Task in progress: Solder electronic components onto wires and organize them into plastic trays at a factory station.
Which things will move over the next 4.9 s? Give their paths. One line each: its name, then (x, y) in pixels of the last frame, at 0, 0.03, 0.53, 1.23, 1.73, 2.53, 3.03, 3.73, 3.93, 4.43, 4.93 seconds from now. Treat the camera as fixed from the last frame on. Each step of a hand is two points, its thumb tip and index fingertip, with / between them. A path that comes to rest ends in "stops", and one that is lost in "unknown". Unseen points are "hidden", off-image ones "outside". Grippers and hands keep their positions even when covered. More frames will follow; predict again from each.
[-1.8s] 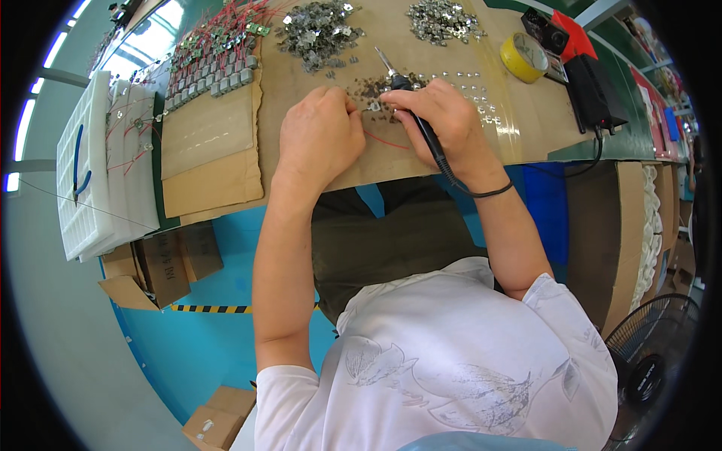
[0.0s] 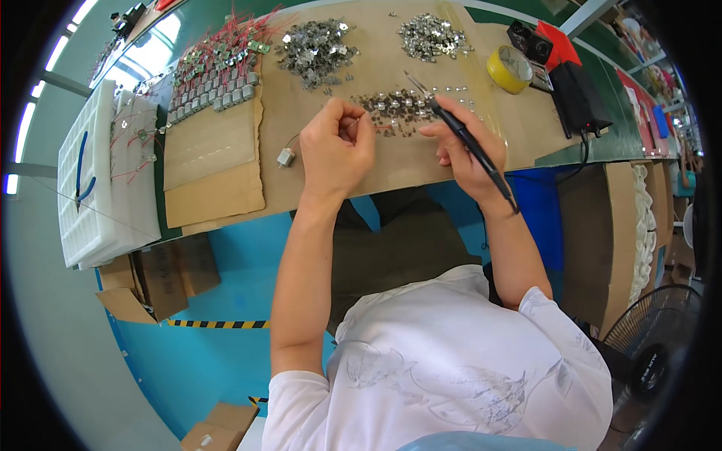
black soldering iron: (456, 127) (456, 126) (459, 143) (454, 143) (454, 143) (457, 143) (456, 149) (455, 145) (447, 147) (457, 142) (454, 141)
left hand: (366, 119)/(357, 117) (368, 120)/(360, 118) (374, 128)/(368, 127) (373, 130)/(367, 133) (375, 129)/(369, 132) (372, 126)/(366, 125) (357, 151)/(355, 146) (357, 138)/(351, 133) (353, 130)/(347, 127) (371, 126)/(367, 125) (374, 127)/(366, 128)
right hand: (435, 128)/(434, 104) (440, 130)/(440, 104) (444, 138)/(442, 125) (441, 140)/(437, 129) (442, 141)/(438, 129) (446, 139)/(441, 125) (434, 139)/(436, 128) (435, 139)/(438, 128) (432, 141)/(431, 130) (444, 139)/(442, 126) (442, 137)/(439, 124)

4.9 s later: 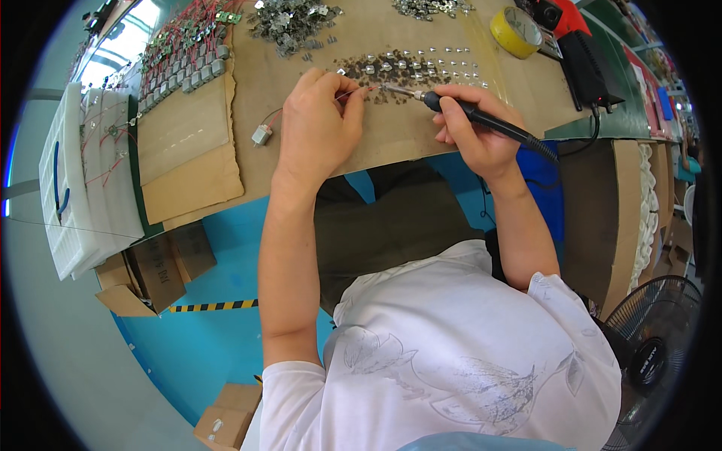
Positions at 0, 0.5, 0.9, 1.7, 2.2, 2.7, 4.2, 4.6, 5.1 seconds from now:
black soldering iron: (456, 108) (455, 108) (455, 107) (460, 89) (355, 22) (428, 31) (446, 65) (418, 87) (423, 94)
small motor assembly with red wires: (263, 133) (263, 133) (263, 134) (268, 130) (277, 127) (271, 129) (161, 137) hidden (50, 170)
thin solder wire: (92, 229) (94, 228) (93, 230) hidden hidden (87, 227) (58, 241) (89, 181) (77, 194)
left hand: (361, 93)/(353, 94) (361, 93)/(353, 92) (364, 90)/(355, 89) (366, 92)/(359, 92) (370, 94)/(362, 92) (367, 92)/(361, 91) (127, 190)/(123, 187) unknown
right hand: (442, 103)/(438, 88) (441, 103)/(436, 89) (442, 101)/(437, 88) (448, 90)/(443, 66) (341, 36)/(326, 15) (390, 37)/(386, 10) (415, 70)/(417, 52) (398, 94)/(387, 88) (406, 106)/(393, 98)

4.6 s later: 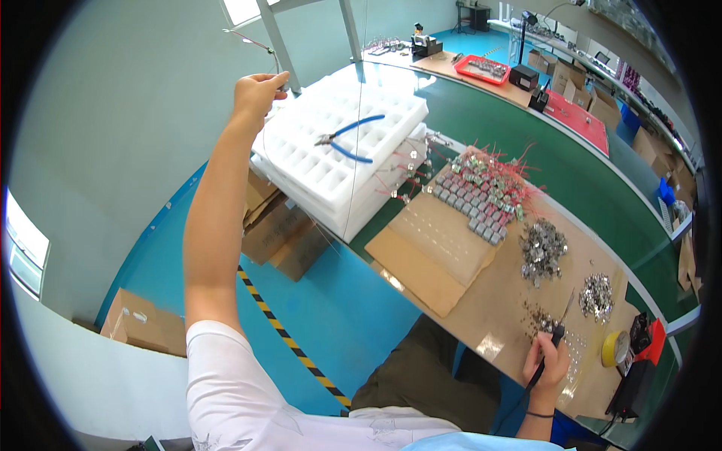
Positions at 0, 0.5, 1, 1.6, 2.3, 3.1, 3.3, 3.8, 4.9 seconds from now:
black soldering iron: (552, 347) (549, 352) (549, 340) (555, 340) (553, 337) (553, 338) (553, 336) (556, 339) (538, 337)
small motor assembly with red wires: (250, 43) (321, 88) hidden hidden hidden hidden hidden hidden hidden
small motor assembly with red wires and green board: hidden hidden hidden hidden (435, 184) (436, 187) (442, 181) (506, 328) (521, 347)
thin solder wire: (357, 158) (315, 130) (305, 144) (316, 166) (325, 185) (331, 187) (337, 190) (361, 203) hidden
left hand: (286, 72)/(281, 81) (324, 77)/(317, 89) (260, 70)/(283, 68) (418, 189)/(412, 190) (427, 188)/(425, 177) (439, 186)/(432, 178) (440, 183)/(434, 172) (492, 326)/(500, 319) (524, 273)/(520, 278)
right hand: (540, 342)/(542, 337) (536, 351)/(538, 343) (539, 343)/(540, 327) (545, 339)/(549, 326) (543, 338)/(549, 325) (545, 335)/(550, 323) (545, 334)/(551, 322) (545, 337)/(552, 323) (532, 335)/(537, 324)

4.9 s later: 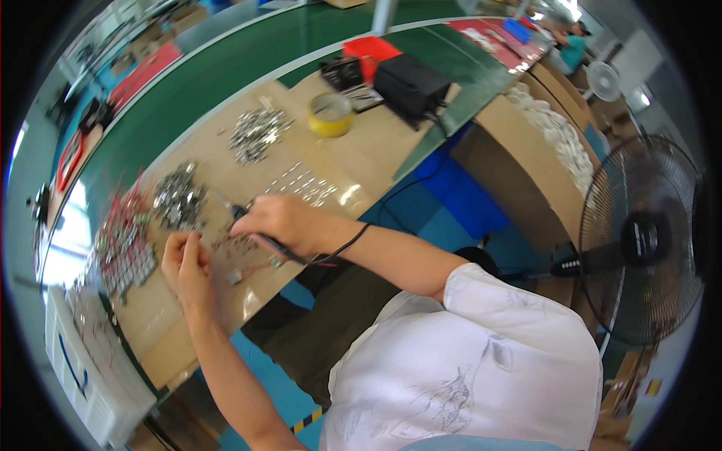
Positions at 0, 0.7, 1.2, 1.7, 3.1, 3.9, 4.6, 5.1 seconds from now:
black soldering iron: (261, 231) (271, 219) (309, 215) (304, 222) (301, 220) (301, 228) (267, 225) (282, 216)
small motor assembly with red wires and green board: (255, 269) (255, 269) (255, 269) (255, 269) (255, 269) (255, 269) (243, 251) (248, 239)
left hand: (191, 232)/(196, 237) (209, 232)/(207, 237) (231, 230)/(230, 233) (238, 240)/(234, 242) (242, 241)/(239, 240) (227, 225)/(227, 227) (257, 252)/(253, 236) (249, 242)/(248, 238)
right hand: (257, 238)/(241, 234) (264, 229)/(244, 207) (295, 219)/(288, 208) (291, 223)/(284, 218) (286, 222)/(281, 216) (298, 247)/(276, 234) (260, 246)/(242, 228) (272, 229)/(258, 216)

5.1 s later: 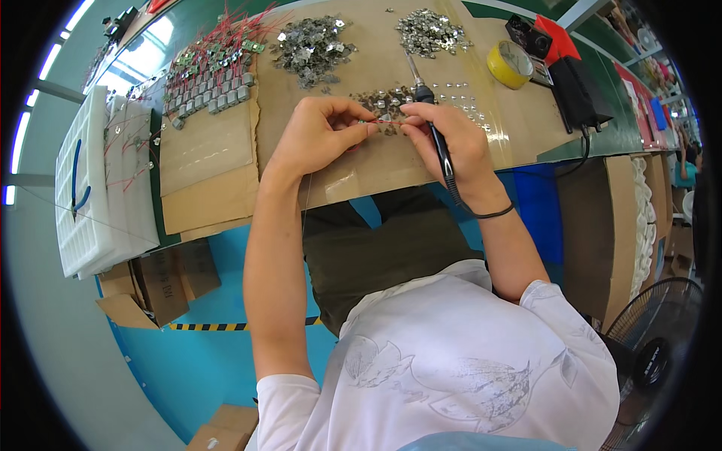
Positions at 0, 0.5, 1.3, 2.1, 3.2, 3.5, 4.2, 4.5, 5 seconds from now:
black soldering iron: (432, 122) (416, 159) (445, 141) (445, 141) (399, 103) (414, 108) (434, 122) (433, 121) (426, 126)
small motor assembly with red wires and green board: (381, 123) (373, 146) (382, 146) stops
left hand: (371, 127)/(370, 124) (367, 126)/(359, 121) stops
right hand: (410, 128)/(409, 106) (403, 155)/(395, 129) (428, 138)/(427, 125) (432, 137)/(428, 124) (391, 106)/(376, 91) (407, 113)/(391, 99) (422, 123)/(413, 110) (420, 123)/(411, 109) (416, 128)/(405, 114)

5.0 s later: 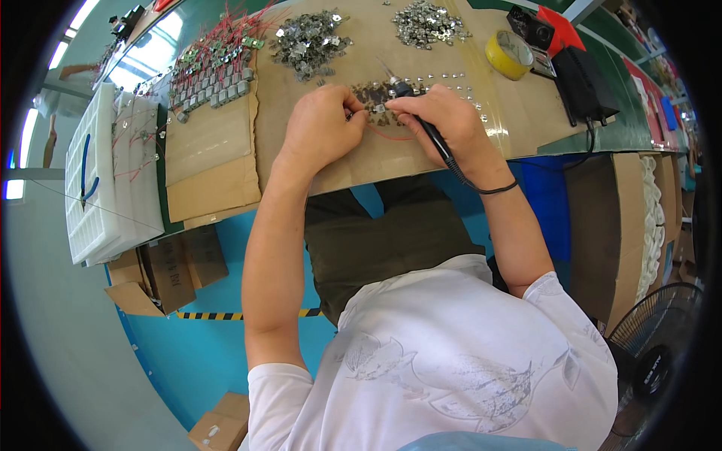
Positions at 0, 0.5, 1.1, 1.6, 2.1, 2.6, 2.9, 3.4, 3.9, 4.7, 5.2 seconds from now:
black soldering iron: (420, 116) (415, 117) (430, 111) (477, 132) (470, 134) (468, 135) (469, 136) (469, 135) (468, 135) (471, 130) (478, 134)
small motor assembly with red wires and green board: (380, 134) (380, 133) (354, 94) (317, 139) (319, 140) (318, 140) (318, 140) (319, 140) (319, 139) (316, 139) (323, 138)
left hand: (359, 115)/(353, 113) (359, 115)/(352, 112) (371, 99)/(354, 82) (384, 112)/(378, 112) (387, 120)/(382, 120) (388, 121)/(383, 122) (388, 121)/(385, 122) (392, 119)/(385, 119) (394, 117)/(386, 116) (381, 106)/(382, 96) (389, 111)/(384, 110)
right hand: (410, 118)/(397, 104) (409, 122)/(392, 105) (415, 111)/(407, 95) (465, 126)/(462, 110) (457, 128)/(451, 118) (456, 127)/(451, 118) (457, 127)/(451, 118) (456, 126)/(452, 118) (456, 127)/(452, 119) (459, 123)/(454, 113) (467, 126)/(462, 116)

